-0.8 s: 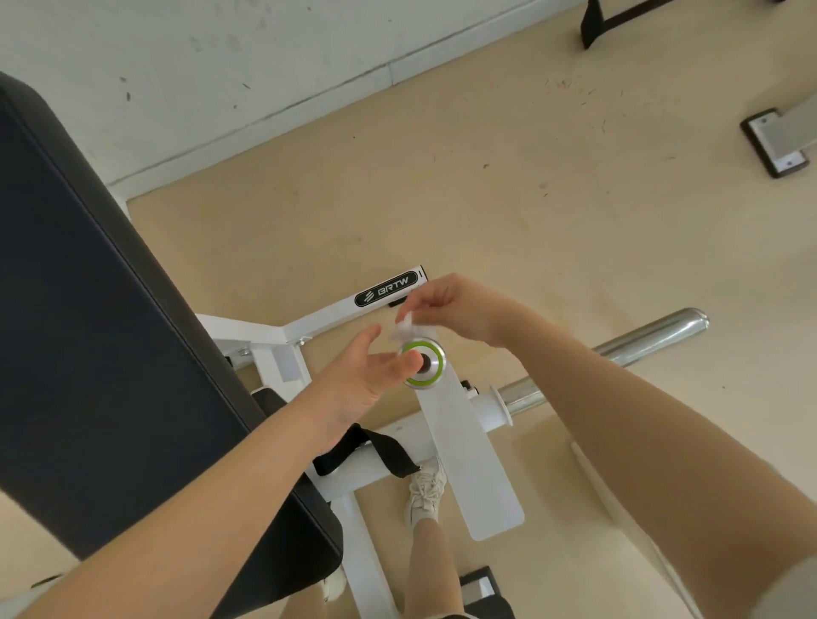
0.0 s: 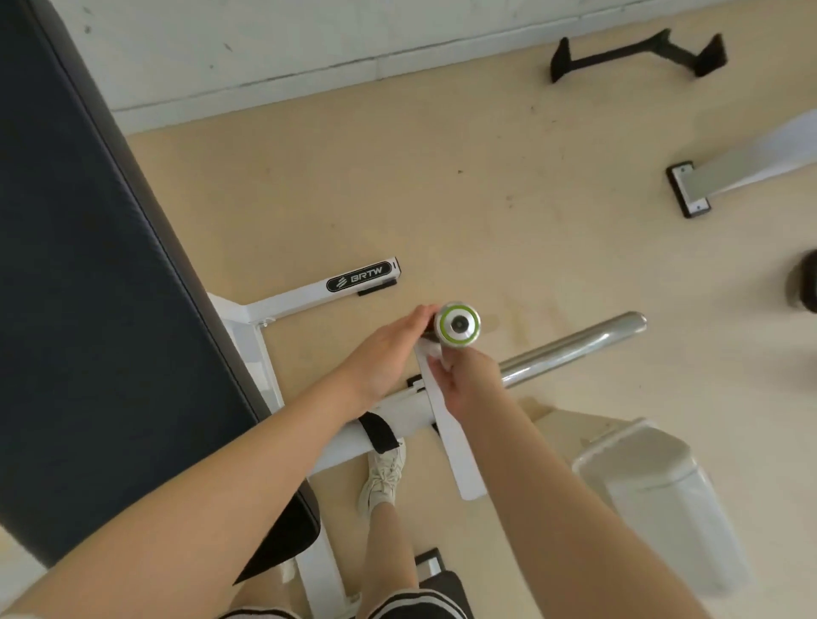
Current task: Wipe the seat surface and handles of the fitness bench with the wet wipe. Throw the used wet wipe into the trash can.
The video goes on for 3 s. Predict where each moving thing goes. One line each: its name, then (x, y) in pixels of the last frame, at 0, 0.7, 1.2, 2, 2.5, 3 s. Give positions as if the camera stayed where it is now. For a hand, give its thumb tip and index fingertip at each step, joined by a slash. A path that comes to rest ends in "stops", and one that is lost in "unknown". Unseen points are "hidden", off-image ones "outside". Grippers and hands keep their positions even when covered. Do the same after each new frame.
white wet wipe: (430, 348) (431, 347) (447, 451) outside outside (662, 550)
left hand: (424, 301)/(455, 301) (354, 323)/(393, 332) (436, 415)/(452, 404) outside outside (639, 478)/(711, 486)
right hand: (446, 349)/(441, 346) (430, 346)/(427, 341) (460, 446)/(475, 436) outside outside (666, 554)/(663, 544)

